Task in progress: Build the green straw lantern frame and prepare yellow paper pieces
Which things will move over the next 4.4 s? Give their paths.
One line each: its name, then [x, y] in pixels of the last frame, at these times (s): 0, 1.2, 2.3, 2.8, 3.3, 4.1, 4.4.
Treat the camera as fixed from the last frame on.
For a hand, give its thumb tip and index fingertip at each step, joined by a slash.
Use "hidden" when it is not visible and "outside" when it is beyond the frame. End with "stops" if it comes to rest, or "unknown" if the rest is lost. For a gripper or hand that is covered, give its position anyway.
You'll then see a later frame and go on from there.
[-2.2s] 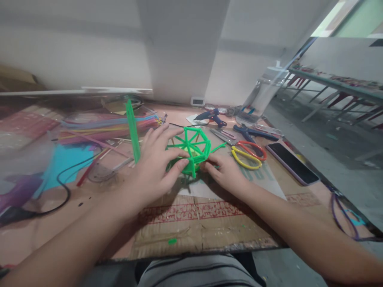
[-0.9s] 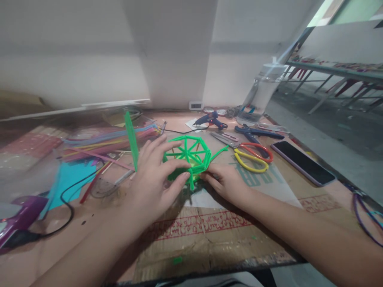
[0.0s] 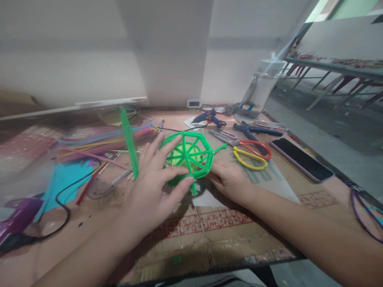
green straw lantern frame: [189, 158] [189, 158] [196, 159] [197, 158] [197, 157] [193, 160] [191, 160]
left hand: [188, 177]/[189, 176] [183, 170]/[184, 166] [189, 173]/[181, 156] [180, 170]/[178, 146] unknown
right hand: [204, 171]/[199, 173] [204, 169]/[199, 171] [211, 157]/[206, 157] [213, 157]/[209, 161] [210, 157]/[203, 154] [210, 160]/[203, 159] [208, 161]/[201, 158]

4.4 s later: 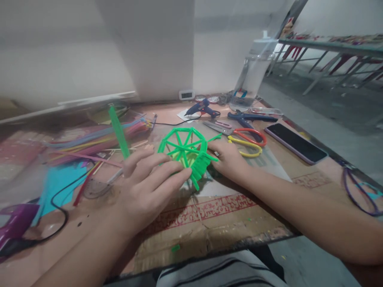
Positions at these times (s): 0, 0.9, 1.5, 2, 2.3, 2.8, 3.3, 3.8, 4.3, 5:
green straw lantern frame: [184, 152] [190, 150] [189, 151] [189, 150] [190, 150] [184, 150] [182, 150] [183, 150] [187, 139] [181, 141]
left hand: [176, 176]/[191, 174] [182, 175]/[175, 157] [181, 173]/[177, 160] [179, 171]/[177, 159] [178, 170]/[177, 157] [174, 165]/[172, 158] [176, 165]/[175, 160] [175, 165]/[176, 159] [175, 164]/[170, 142] [174, 162]/[170, 144]
right hand: [202, 152]/[195, 150] [206, 150]/[199, 149] [204, 150]/[197, 149] [205, 151]/[197, 148] [206, 150]/[198, 148] [211, 133]/[209, 148] [192, 158]/[192, 161] [194, 160]/[199, 164] [193, 167]/[193, 169] [194, 161]/[197, 171]

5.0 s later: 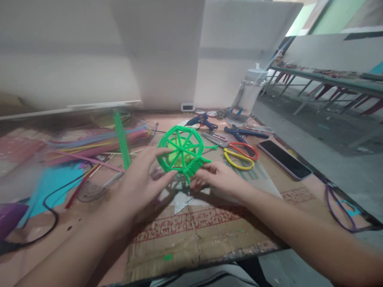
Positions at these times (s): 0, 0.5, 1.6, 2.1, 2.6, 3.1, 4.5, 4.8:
left hand: [173, 169]/[171, 153] [173, 169]/[171, 155] [176, 177]/[174, 158] [177, 171]/[177, 153] [173, 163]/[164, 142] [169, 160]/[164, 141] [172, 167]/[170, 173] [175, 168]/[170, 176]
right hand: [192, 170]/[193, 180] [197, 166]/[201, 169] [202, 165]/[197, 167] [202, 155]/[200, 159] [205, 154]/[203, 154] [203, 154]/[203, 156] stops

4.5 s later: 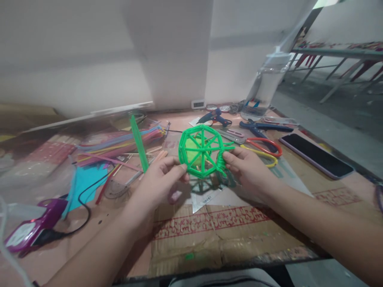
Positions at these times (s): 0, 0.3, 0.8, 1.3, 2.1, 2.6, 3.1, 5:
green straw lantern frame: [201, 151] [201, 153] [199, 163] [198, 164] [195, 149] [190, 152] [192, 132] [193, 133]
bunch of long green straws: [139, 144] [139, 144] [139, 144] [139, 144] [142, 155] [132, 156] [142, 134] [135, 152]
left hand: [189, 167]/[186, 172] [191, 167]/[186, 175] [184, 155]/[177, 168] [185, 156]/[178, 166] [145, 149]/[150, 149] [146, 159]/[144, 154] [160, 153]/[156, 148] [175, 157]/[171, 139]
right hand: [220, 153]/[219, 155] [219, 153]/[219, 155] [217, 153]/[217, 158] [215, 153]/[216, 157] [215, 142]/[214, 143] [205, 160]/[205, 162] [204, 138]/[202, 141] [208, 205]/[208, 201]

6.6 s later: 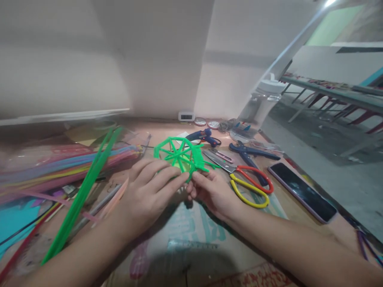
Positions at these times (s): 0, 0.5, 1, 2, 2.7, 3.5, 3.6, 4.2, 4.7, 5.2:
green straw lantern frame: [179, 156] [184, 160] stops
left hand: [178, 183]/[186, 177] [174, 178]/[181, 172] [177, 185]/[185, 182] [176, 183]/[180, 179] [169, 173]/[173, 170] [174, 176]/[174, 170] [176, 178]/[174, 170] [175, 178]/[174, 149] [149, 167]/[147, 170] [148, 197]/[149, 199]
right hand: [195, 170]/[190, 182] [190, 178]/[188, 181] [187, 185]/[181, 184] [187, 183]/[181, 183] [192, 177]/[189, 180] [195, 172]/[192, 178] [193, 174]/[191, 179] [189, 186]/[182, 185] [192, 171]/[189, 174] [204, 177]/[199, 185]

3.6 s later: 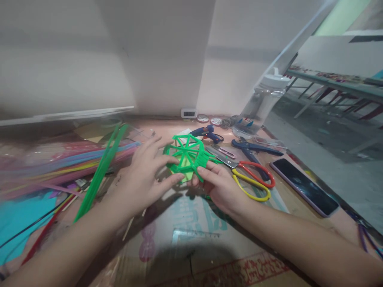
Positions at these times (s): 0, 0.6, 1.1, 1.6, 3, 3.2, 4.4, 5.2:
short wooden stick: hidden [152, 198] [152, 198] [152, 198] [205, 192] [206, 196] [203, 207] [206, 207]
left hand: [180, 171]/[178, 164] [179, 171]/[178, 144] [154, 161]/[153, 164] [154, 189]/[155, 191] [203, 221]/[204, 223] [211, 231]/[206, 236] [156, 186]/[155, 181] [205, 235]/[211, 230]
right hand: [196, 167]/[194, 172] [192, 178]/[186, 178] [195, 165]/[192, 168] [206, 170]/[202, 179] [203, 208]/[201, 210] [206, 212]/[207, 215] [205, 236]/[195, 213] [225, 261]/[214, 238]

